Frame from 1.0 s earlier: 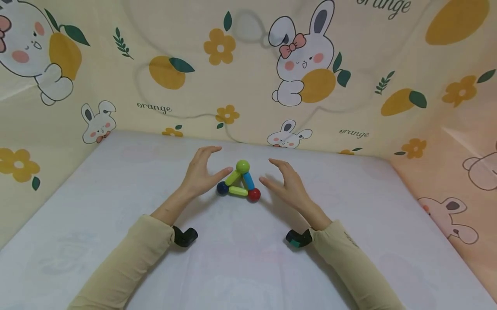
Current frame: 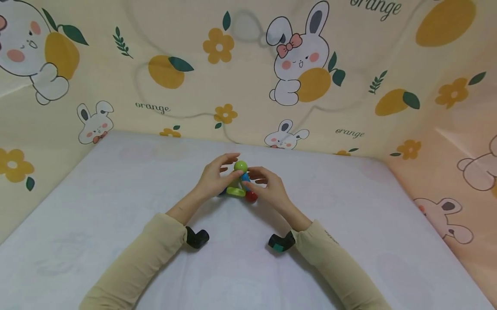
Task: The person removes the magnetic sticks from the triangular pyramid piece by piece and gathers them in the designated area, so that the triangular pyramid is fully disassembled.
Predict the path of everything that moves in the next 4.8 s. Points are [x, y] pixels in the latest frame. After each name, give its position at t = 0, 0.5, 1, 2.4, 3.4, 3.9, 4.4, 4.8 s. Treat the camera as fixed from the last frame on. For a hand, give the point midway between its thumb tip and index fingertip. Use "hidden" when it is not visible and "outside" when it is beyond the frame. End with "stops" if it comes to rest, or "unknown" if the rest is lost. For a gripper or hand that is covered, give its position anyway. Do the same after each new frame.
magnetic stick-and-ball pyramid: [238, 184] [239, 183] [238, 183] [243, 179] [248, 180] stops
green magnetic ball: [241, 167] [241, 166] [238, 164] [226, 160] [220, 164] [218, 168] [217, 172] [217, 175]
left hand: [246, 163] [247, 165] [244, 163] [233, 157] [226, 162] [224, 166] [223, 170] [223, 174]
right hand: [250, 177] [249, 179] [250, 180] [269, 173] [282, 175] [286, 178] [288, 179] [289, 179]

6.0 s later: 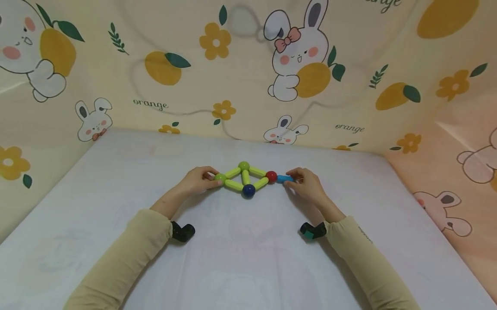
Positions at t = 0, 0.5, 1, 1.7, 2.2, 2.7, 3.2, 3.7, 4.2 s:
right hand: [291, 178] [275, 169] [258, 174] [244, 178] [239, 183] [239, 185] [239, 190] [242, 183] [240, 171]

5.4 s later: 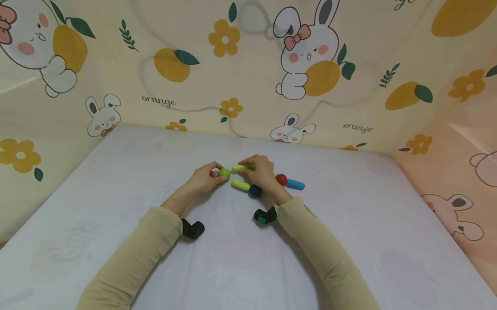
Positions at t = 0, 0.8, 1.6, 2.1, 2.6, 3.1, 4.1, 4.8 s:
green magnetic ball: [224, 174] [223, 172] [213, 159] [210, 152] stops
left hand: [229, 174] [227, 172] [216, 159] [213, 151] [215, 152] [213, 154] [229, 166] [241, 172]
right hand: [244, 168] [251, 166] [254, 166] [255, 167] [255, 167] [255, 167] stops

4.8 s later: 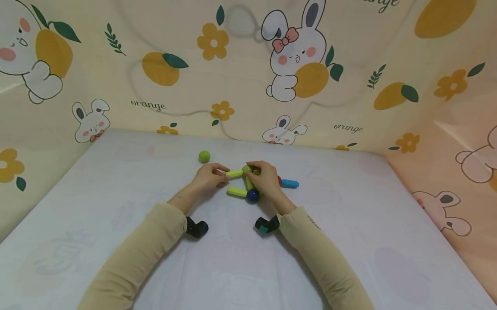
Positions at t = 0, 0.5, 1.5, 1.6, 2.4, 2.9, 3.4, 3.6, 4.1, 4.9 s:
lime green magnetic stick: [235, 174] [235, 175] [233, 178] [229, 179] [210, 175] [204, 173] stops
left hand: [233, 175] [234, 176] [231, 178] [228, 179] [209, 174] [203, 172] [203, 172] [202, 171] [209, 169] [226, 179]
right hand: [251, 168] [250, 168] [250, 168] [249, 167] [249, 167] [249, 167] [249, 167] [250, 168] [251, 166] [259, 176]

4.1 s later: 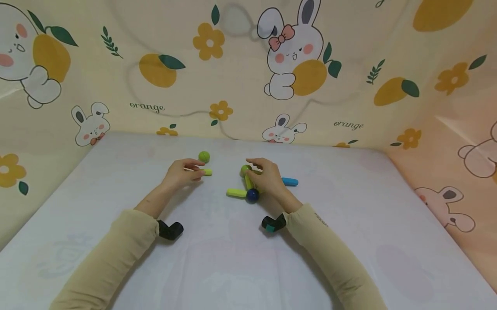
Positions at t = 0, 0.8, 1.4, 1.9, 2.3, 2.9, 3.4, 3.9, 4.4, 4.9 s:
lime green magnetic stick: [237, 193] [237, 193] [237, 193] [237, 192] [234, 191] [233, 192] [232, 196] [222, 192] [213, 188] [206, 184]
left hand: [208, 169] [225, 179] [231, 184] [236, 189] [235, 192] [235, 192] [235, 194] [225, 192] [215, 188] [209, 184]
right hand: [250, 166] [258, 176] [259, 184] [254, 193] [251, 190] stops

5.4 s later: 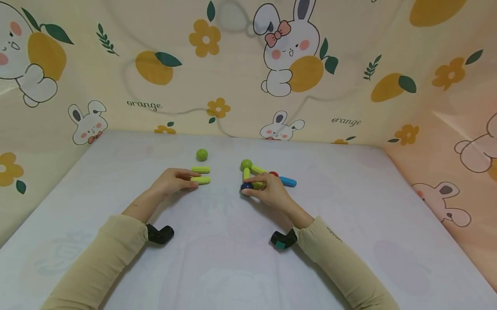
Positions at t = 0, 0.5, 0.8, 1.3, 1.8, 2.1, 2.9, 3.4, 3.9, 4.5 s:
left hand: [203, 180] [200, 178] [205, 171] [224, 171] [236, 168] [241, 168] [246, 168] [247, 169] [245, 171] [244, 173]
right hand: [248, 187] [248, 187] [249, 189] [250, 195] [258, 179] [261, 176] [262, 174] stops

